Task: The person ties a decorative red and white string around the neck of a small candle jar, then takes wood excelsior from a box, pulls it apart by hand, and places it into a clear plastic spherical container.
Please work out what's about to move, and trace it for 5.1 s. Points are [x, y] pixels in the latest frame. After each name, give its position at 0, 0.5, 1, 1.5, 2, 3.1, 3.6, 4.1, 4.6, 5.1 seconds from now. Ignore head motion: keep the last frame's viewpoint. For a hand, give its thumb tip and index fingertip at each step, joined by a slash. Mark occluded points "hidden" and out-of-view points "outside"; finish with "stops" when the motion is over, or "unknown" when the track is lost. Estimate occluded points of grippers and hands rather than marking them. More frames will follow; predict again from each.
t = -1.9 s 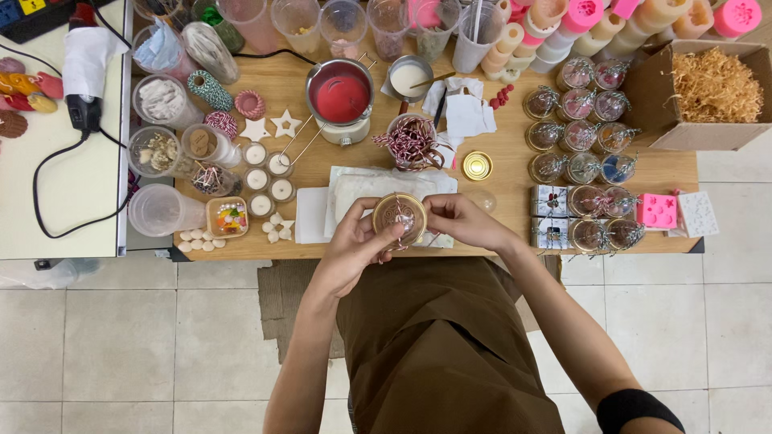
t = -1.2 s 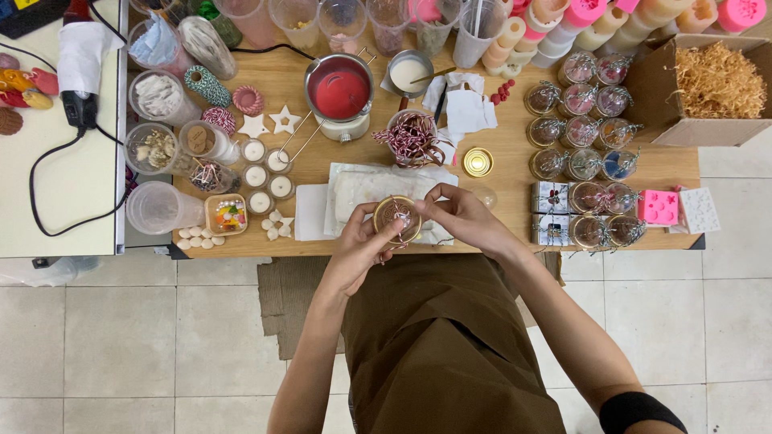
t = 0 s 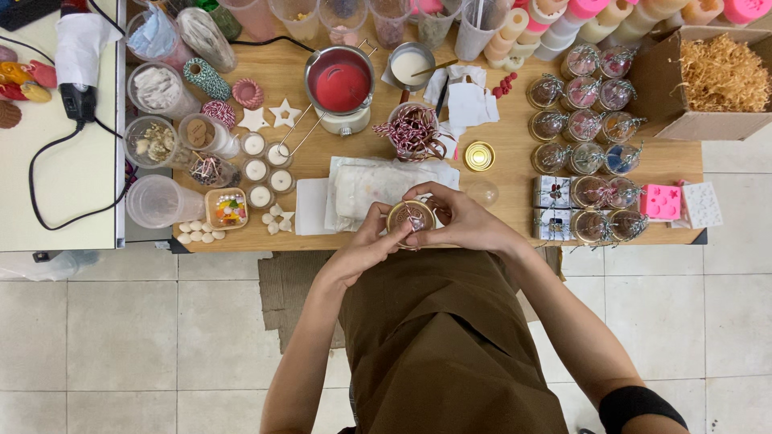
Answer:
small domed candle jar with gold base: [410, 224] [412, 222] [403, 206] [396, 198] stops
red and white string: hidden hidden [380, 203] [373, 199] [420, 189] [422, 200] [407, 200] [404, 202] [413, 171] [413, 166]
left hand: [410, 219]/[401, 215] [380, 220]/[401, 234] [377, 199]/[376, 210] [368, 192]/[362, 202] [374, 195]/[355, 190] [403, 223]/[386, 184] [389, 210]/[355, 180] [355, 186]/[351, 202] [418, 180]/[417, 161] [410, 169]/[412, 163]
right hand: [414, 243]/[405, 201] [416, 239]/[406, 197] [405, 225]/[402, 183] [391, 216]/[400, 176] [422, 206]/[423, 183] [430, 200]/[433, 196] [440, 202]/[441, 190] [472, 190]/[470, 180] [429, 168]/[424, 155] [424, 176]/[411, 150]

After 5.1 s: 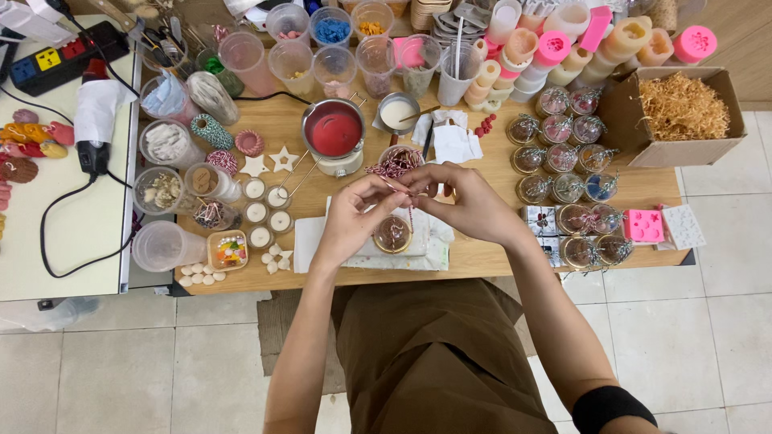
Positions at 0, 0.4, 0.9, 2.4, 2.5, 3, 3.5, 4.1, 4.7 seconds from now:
red and white string: [403, 195] [406, 199] [403, 210] [397, 222] [396, 223] [394, 223] [396, 223] [401, 213] [401, 214]
left hand: [401, 198]/[403, 193] [404, 196]/[398, 194] [397, 210]/[395, 208] [313, 245]/[307, 248] [314, 248]/[309, 251] [337, 251]/[315, 237] [378, 247]/[372, 248] [387, 213]/[395, 208] [391, 213]/[384, 206]
right hand: [413, 203]/[401, 181] [420, 210]/[421, 199] [415, 201]/[406, 199] [487, 201]/[482, 205] [484, 205]/[478, 209] [467, 212]/[473, 199] [424, 224]/[426, 218] [413, 209]/[407, 196] [413, 208]/[410, 202]

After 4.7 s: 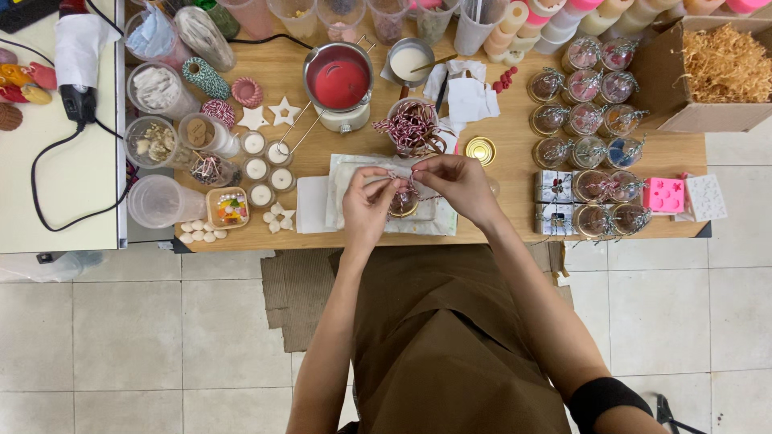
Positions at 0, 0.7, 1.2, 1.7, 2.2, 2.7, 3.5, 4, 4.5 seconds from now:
left hand: [395, 181]/[388, 174] [403, 186]/[404, 181] [400, 182]/[404, 178] [400, 183]/[397, 178] [406, 191]/[401, 188] [399, 190]/[398, 187] [385, 201]/[380, 200] [383, 204]/[375, 204] [381, 213]/[374, 194]
right hand: [419, 177]/[416, 170] [416, 168]/[404, 153] [410, 182]/[408, 178] [414, 180]/[413, 178] [416, 196]/[418, 189] [408, 183]/[396, 179] [427, 175]/[427, 174] [426, 180]/[429, 176] [424, 194]/[423, 179]

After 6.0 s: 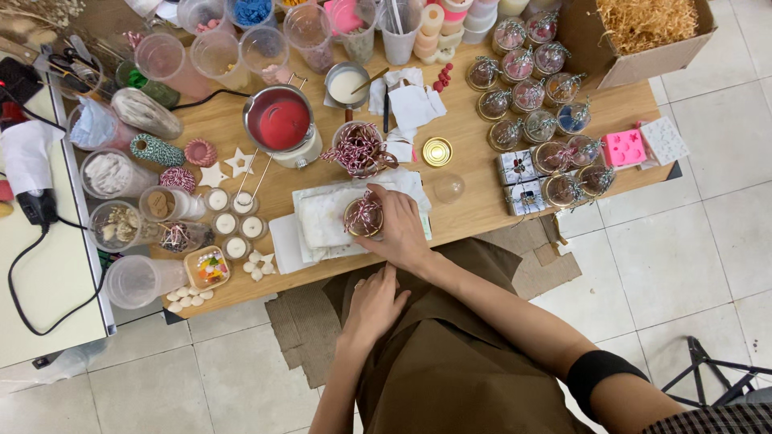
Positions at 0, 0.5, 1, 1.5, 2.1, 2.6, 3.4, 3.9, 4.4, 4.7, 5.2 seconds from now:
small domed candle jar with gold base: [364, 217] [420, 210] [527, 214] [537, 204] [532, 201] [528, 200] [521, 172] [520, 172] [516, 176] stops
red and white string: [363, 212] [422, 206] [532, 212] [541, 201] [536, 199] [532, 197] [525, 166] [525, 167] [520, 172] stops
left hand: [406, 292]/[393, 270] [408, 292]/[400, 266] [412, 288]/[406, 263] [416, 285]/[410, 263] [412, 286]/[406, 263] [410, 287]/[402, 264] [408, 286]/[401, 264] [410, 286]/[402, 265] [409, 287]/[402, 267] [402, 284]/[394, 265] [393, 284]/[388, 269]
right hand: [360, 241]/[372, 185] [414, 230]/[438, 182] [514, 223]/[556, 198] [523, 209]/[561, 190] [516, 207]/[554, 187] [514, 204]/[555, 183] [503, 174]/[546, 153] [505, 174]/[544, 155] [477, 164]/[507, 142] [419, 170]/[456, 135] [435, 166]/[449, 134]

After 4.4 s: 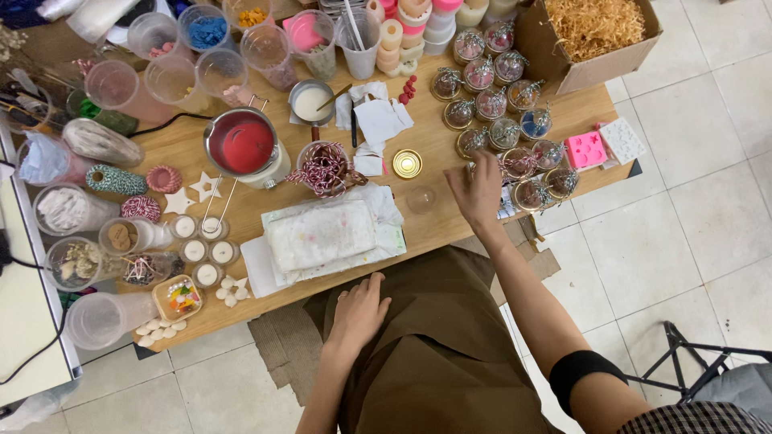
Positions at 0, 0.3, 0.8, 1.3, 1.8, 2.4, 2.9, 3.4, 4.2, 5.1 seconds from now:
gold metal lid: [407, 164] [407, 164] [414, 163] [325, 236] [331, 238] stops
clump of wood excelsior: hidden hidden hidden hidden hidden hidden [587, 42] outside [646, 12] [494, 169]
left hand: [387, 300]/[378, 280] [379, 298]/[370, 279] [370, 299]/[364, 284] [380, 299]/[374, 284] [387, 303]/[383, 288] [445, 266]/[446, 255] [436, 249]/[438, 239] [434, 243]/[437, 231] [429, 165]/[427, 153] [428, 208]/[443, 181]
right hand: [445, 172]/[471, 150] [391, 180]/[424, 143] [405, 175]/[416, 143] [344, 236]/[308, 238] [361, 216]/[322, 200] [573, 75]/[597, 49] [570, 50]/[580, 36] outside [676, 2]/outside [541, 149]/[510, 136]

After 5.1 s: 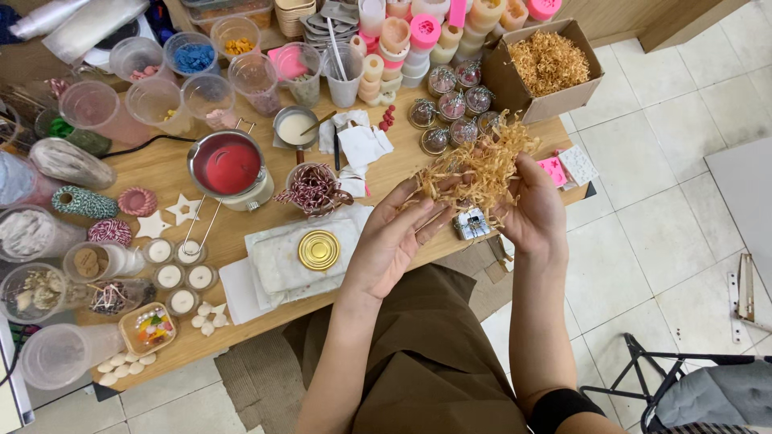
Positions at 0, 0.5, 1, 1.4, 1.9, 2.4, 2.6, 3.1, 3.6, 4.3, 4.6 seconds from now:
clump of wood excelsior: [480, 169] [483, 184] [470, 199] [451, 217] [474, 204] [482, 192] [482, 188] [440, 188] [358, 255] [351, 231] [353, 239]
left hand: [423, 205]/[434, 180] [416, 210]/[415, 191] [412, 215]/[426, 201] [402, 209]/[415, 208] [392, 214]/[404, 217] [389, 215]/[398, 219] [365, 233]/[377, 232] [270, 261]/[288, 251] [243, 248]/[275, 225] [302, 256]/[312, 219] [330, 256]/[336, 226]
right hand: [520, 152]/[491, 141] [515, 154]/[497, 134] [445, 227]/[451, 173] [423, 244]/[419, 195] [441, 213]/[440, 201] [455, 195]/[455, 187] [456, 191]/[456, 183] [415, 188]/[416, 179] [328, 269]/[326, 251] [328, 240]/[327, 226] [326, 256]/[323, 235]

